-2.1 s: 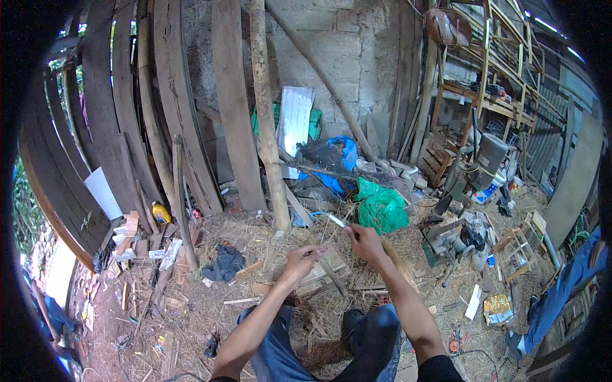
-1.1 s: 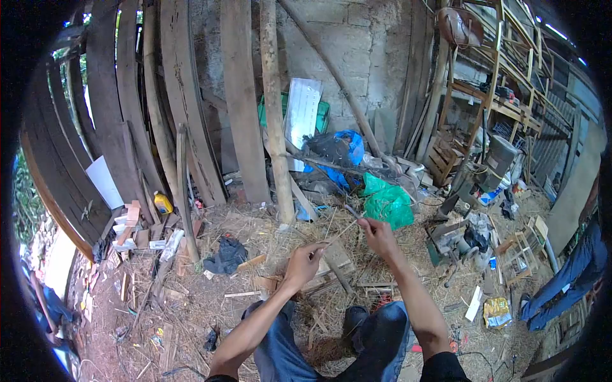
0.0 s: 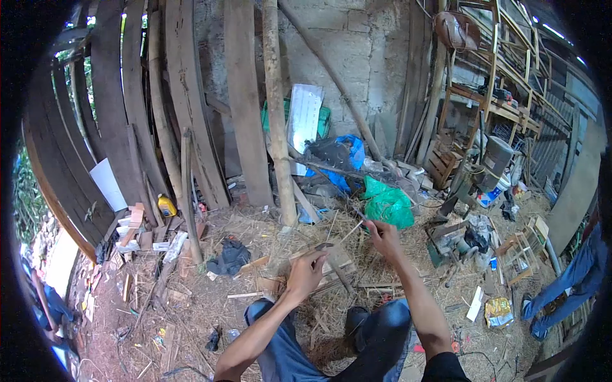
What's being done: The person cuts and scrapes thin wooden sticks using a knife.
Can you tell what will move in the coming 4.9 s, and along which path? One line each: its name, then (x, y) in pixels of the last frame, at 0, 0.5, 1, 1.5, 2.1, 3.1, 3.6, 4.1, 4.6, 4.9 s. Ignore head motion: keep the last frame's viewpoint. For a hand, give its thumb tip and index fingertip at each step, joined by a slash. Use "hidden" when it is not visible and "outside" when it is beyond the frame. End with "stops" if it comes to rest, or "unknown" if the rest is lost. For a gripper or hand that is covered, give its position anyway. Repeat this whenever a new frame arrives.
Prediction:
small knife with dark handle: (364, 219) (345, 244) (354, 245) (337, 266) (372, 235) (364, 233) (340, 254) (351, 257) (340, 261) (355, 238)
thin wooden stick: (344, 238) (347, 247) (348, 253) (343, 255) (352, 253) (349, 254) (348, 245) (351, 248) (346, 247) (342, 246)
left hand: (323, 257)/(324, 252) (325, 264)/(330, 260) (322, 272)/(325, 268) (327, 267)/(329, 265) (333, 272)/(336, 266) (332, 274)/(335, 272) (330, 264)/(334, 263) (332, 270)/(336, 274) (332, 267)/(336, 272) (325, 272)/(327, 275)
right hand: (368, 224)/(367, 226) (352, 246)/(351, 243) (356, 248)/(358, 246) (347, 266)/(347, 259) (371, 244)/(370, 242) (368, 243)/(368, 242) (343, 256)/(344, 253) (350, 260)/(349, 256) (344, 265)/(346, 264) (355, 246)/(357, 245)

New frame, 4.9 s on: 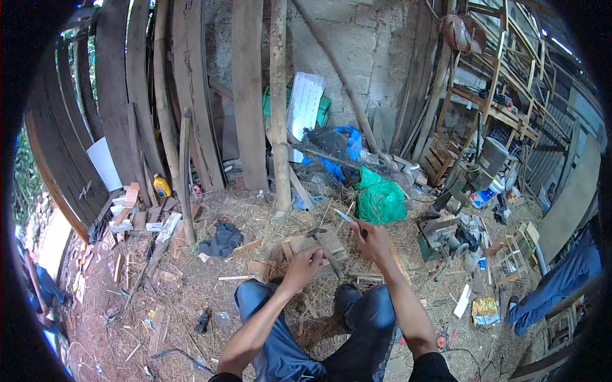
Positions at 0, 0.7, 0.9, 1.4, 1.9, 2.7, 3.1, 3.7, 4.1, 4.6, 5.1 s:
small knife with dark handle: (351, 221) (355, 224) (374, 225) (392, 212) (347, 255) (344, 219) (330, 220) (352, 212) (385, 213) (344, 212) (356, 219)
thin wooden stick: (338, 227) (347, 234) (346, 235) (353, 222) (317, 205) (332, 195) (335, 204) (344, 212) (342, 217) (341, 209) (348, 212)
left hand: (320, 252)/(322, 256) (325, 248)/(328, 248) (321, 245)/(323, 244) (310, 235)/(311, 229) (327, 220)/(329, 213) (325, 221)/(330, 218) (326, 223)/(329, 227) (331, 230)/(332, 233) (320, 234)/(320, 238) (325, 227)/(327, 227) (329, 235)/(330, 237)
right hand: (350, 228)/(352, 228) (360, 228)/(362, 228) (373, 222)/(365, 226) (379, 211)/(375, 211) (340, 249)/(336, 250) (341, 219)/(345, 223) (337, 222)/(340, 224) (355, 215)/(357, 215) (386, 212)/(387, 217) (346, 217)/(349, 219) (355, 218)/(357, 221)

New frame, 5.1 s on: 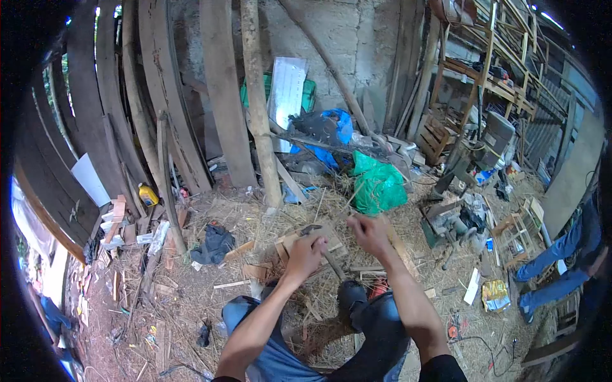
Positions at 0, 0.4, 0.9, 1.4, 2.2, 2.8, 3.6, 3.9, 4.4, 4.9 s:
small knife with dark handle: (352, 219) (373, 204) (375, 205) (379, 204) (378, 204) (322, 227) (337, 225) (334, 223) (364, 227) (361, 237)
thin wooden stick: (342, 212) (342, 224) (341, 206) (348, 214) (345, 216) (327, 200) (342, 210) (338, 213) (347, 220) (369, 226)
left hand: (321, 241)/(323, 243) (322, 249)/(324, 250) (323, 237)/(327, 241) (325, 244)/(331, 247) (320, 240)/(325, 244) (312, 231)/(319, 234) (324, 241)/(326, 242) (312, 253)/(317, 244) (316, 260)/(314, 253) (333, 270)/(343, 253)
right hand: (352, 219)/(354, 221) (369, 207)/(371, 212) (374, 206)/(369, 214) (366, 205)/(362, 197) (364, 211)/(360, 212) (323, 232)/(327, 229) (343, 221)/(344, 223) (338, 227)/(342, 224) (361, 233)/(362, 229) (369, 239)/(369, 237)

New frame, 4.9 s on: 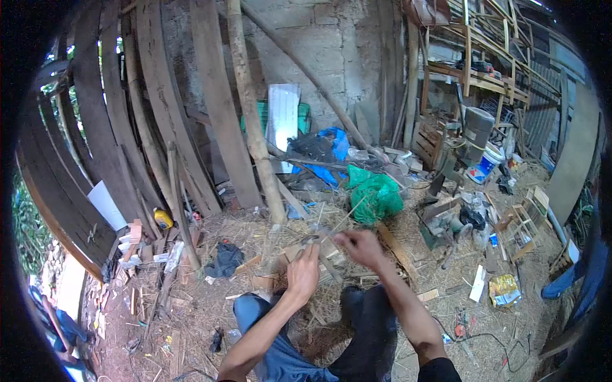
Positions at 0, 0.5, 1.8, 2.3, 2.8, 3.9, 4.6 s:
small knife with dark handle: (335, 235) (361, 220) (343, 199) (323, 238) (325, 236) (322, 250) (325, 241)
thin wooden stick: (338, 224) (333, 226) (305, 238) (305, 249) (303, 254) (302, 267) (300, 264)
left hand: (311, 263)/(318, 248) (305, 264)/(311, 250) (284, 270)/(287, 264) (297, 256)/(304, 249) (302, 256)/(308, 252) (304, 258)/(308, 252) (301, 259)/(308, 246)
right hand: (340, 235)/(343, 235) (355, 219)/(356, 223) (327, 205)/(326, 207) (321, 234)/(326, 232) (330, 223)/(339, 235) (325, 248)/(330, 249) (325, 236)/(330, 239)

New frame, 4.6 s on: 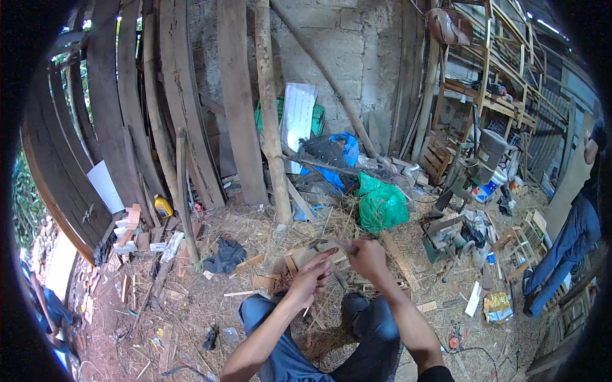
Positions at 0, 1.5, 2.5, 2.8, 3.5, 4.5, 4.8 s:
small knife with dark handle: (348, 247) (368, 228) (335, 244) (332, 252) (378, 226) (333, 260) (361, 231)
thin wooden stick: (325, 269) (319, 268) (330, 254) (333, 253) (338, 249) (344, 252) (341, 257)
left hand: (328, 264)/(333, 252) (322, 263)/(328, 251) (325, 264)/(328, 263) (325, 270)/(328, 268) (315, 271)/(316, 266) (328, 267)/(333, 267) (324, 271)/(328, 274)
right hand: (349, 243)/(352, 246) (360, 231)/(362, 235) (342, 248)/(343, 246) (340, 256)/(341, 252) (373, 227)/(377, 233) (341, 263)/(341, 260) (363, 235)/(365, 237)

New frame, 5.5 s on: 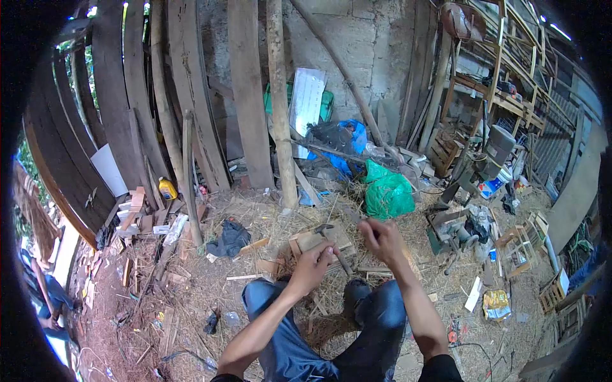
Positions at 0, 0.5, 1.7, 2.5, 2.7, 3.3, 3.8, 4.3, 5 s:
small knife with dark handle: (364, 221) (339, 230) (352, 232) (385, 202) (370, 209) (352, 240) (349, 245) (350, 236) (376, 208)
thin wooden stick: (347, 236) (347, 230) (350, 244) (335, 258) (325, 274) (326, 273) (324, 276) (317, 273) (324, 271)
right hand: (362, 226)/(363, 229) (346, 235)/(347, 233) (358, 234)/(360, 235) (366, 214)/(363, 215) (357, 225)/(354, 227) (362, 225)/(367, 237) (351, 236)/(358, 243) (360, 222)/(364, 234) (359, 223)/(355, 222)

